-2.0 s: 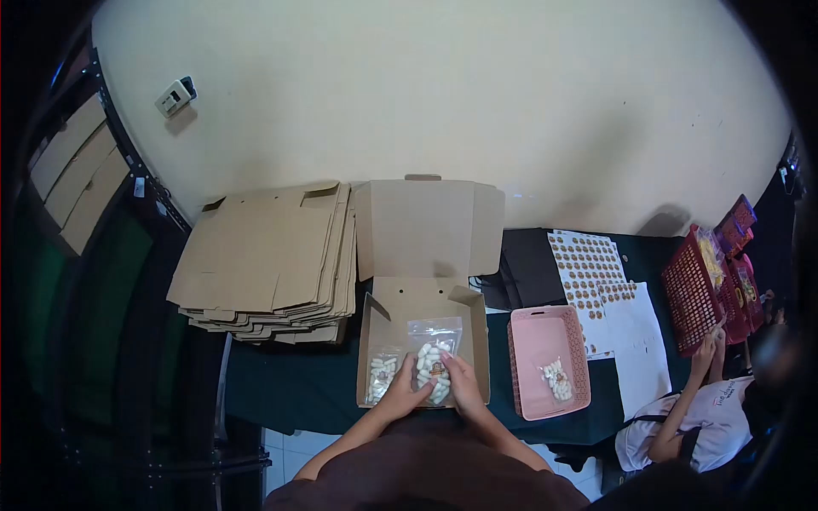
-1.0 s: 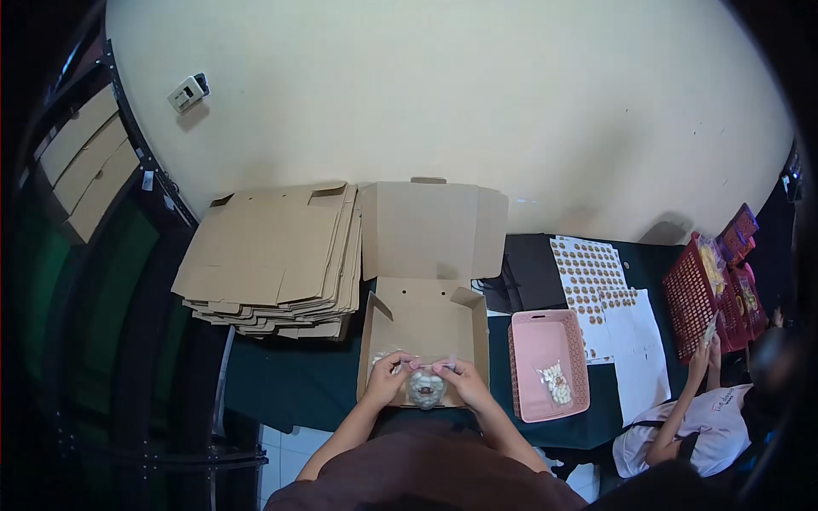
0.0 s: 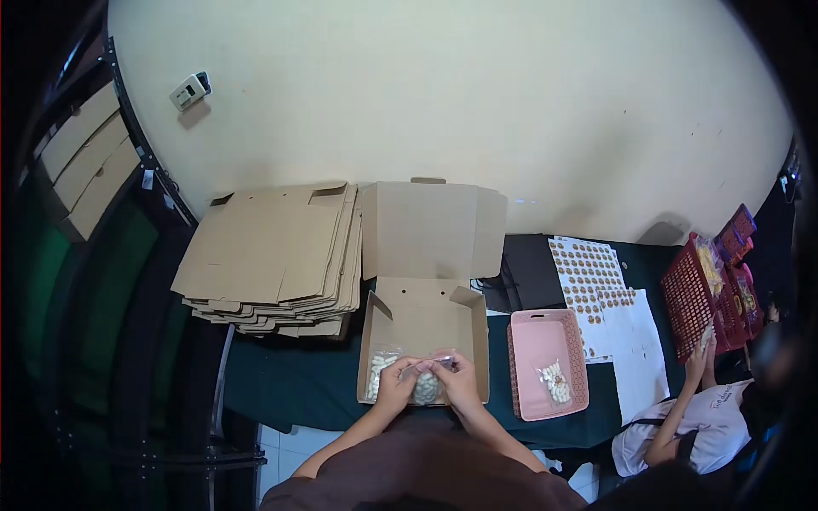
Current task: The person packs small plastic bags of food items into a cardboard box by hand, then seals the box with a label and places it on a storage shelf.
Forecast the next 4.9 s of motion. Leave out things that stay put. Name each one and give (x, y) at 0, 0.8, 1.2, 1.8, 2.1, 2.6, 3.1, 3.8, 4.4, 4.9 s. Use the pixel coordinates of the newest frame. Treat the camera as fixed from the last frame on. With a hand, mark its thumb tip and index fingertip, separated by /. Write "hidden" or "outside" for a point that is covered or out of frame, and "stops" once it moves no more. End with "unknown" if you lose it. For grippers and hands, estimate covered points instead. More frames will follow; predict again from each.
clear zip bag of white snacks: (427, 382) (426, 384) (429, 387) (403, 353) (418, 364) (425, 366) (435, 375) (423, 391) (427, 381) (439, 378)
left hand: (424, 366)/(427, 366) (411, 375)/(410, 376) (407, 364)/(411, 359) (397, 359)/(397, 341) (416, 364)/(412, 353) (426, 371)/(419, 353) (441, 391)/(430, 356) (413, 365)/(415, 366) (398, 358)/(405, 355) (401, 389)/(388, 370)
right hand: (431, 363)/(432, 358) (451, 371)/(435, 372) (451, 363)/(438, 363) (460, 345)/(461, 322) (424, 363)/(419, 353) (429, 360)/(424, 352) (446, 351)/(437, 349) (435, 365)/(428, 367) (444, 356)/(431, 358) (439, 377)/(452, 362)

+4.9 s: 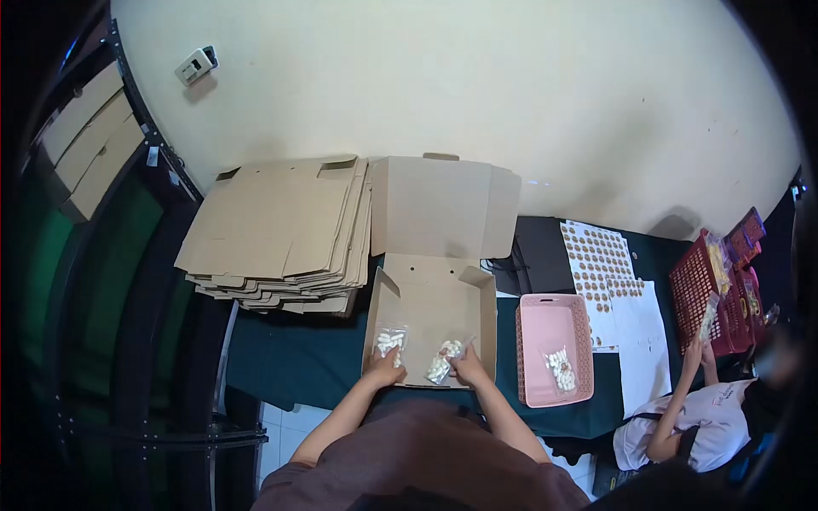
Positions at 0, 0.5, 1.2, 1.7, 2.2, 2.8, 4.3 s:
clear zip bag of white snacks: (445, 359) (409, 356) (409, 355) (405, 349) stops
clear zip bag of white snacks: hidden hidden (557, 363) (557, 363) (558, 366) (558, 349) (438, 339)
left hand: (406, 369)/(394, 349) (400, 378)/(385, 339) (414, 358)/(408, 334) (504, 367)/(512, 352) (552, 384)/(547, 376) (552, 351)/(550, 337) (435, 359)/(424, 335)
right hand: (445, 358)/(459, 343) (419, 363)/(429, 338) (439, 350)/(453, 322) (524, 357)/(528, 343) (557, 383)/(564, 374) (565, 352)/(561, 345) (438, 350)/(435, 333)

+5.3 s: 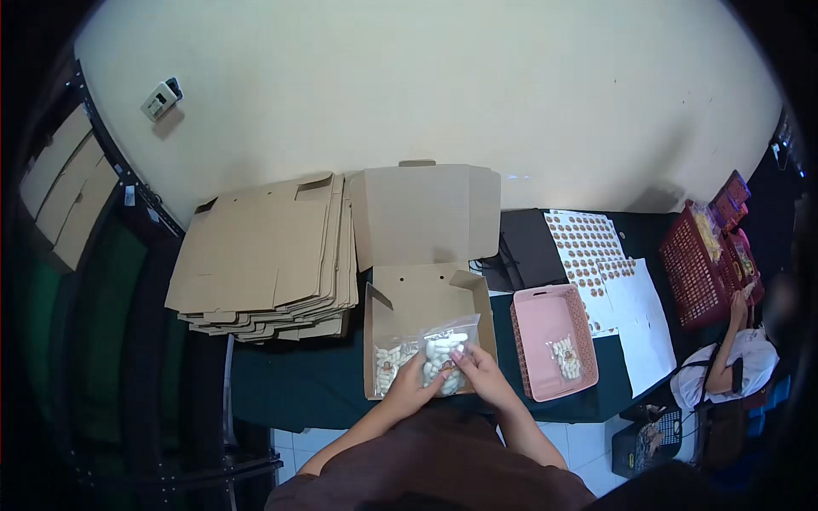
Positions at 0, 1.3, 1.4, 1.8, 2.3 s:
left hand: (447, 374)/(441, 351) (450, 375)/(442, 347) (451, 376)/(442, 349) (440, 357)/(438, 351) (425, 345)/(433, 337)
right hand: (450, 359)/(446, 348) (460, 345)/(449, 345) (460, 346)/(450, 342) (458, 356)/(454, 354) (470, 344)/(459, 346)

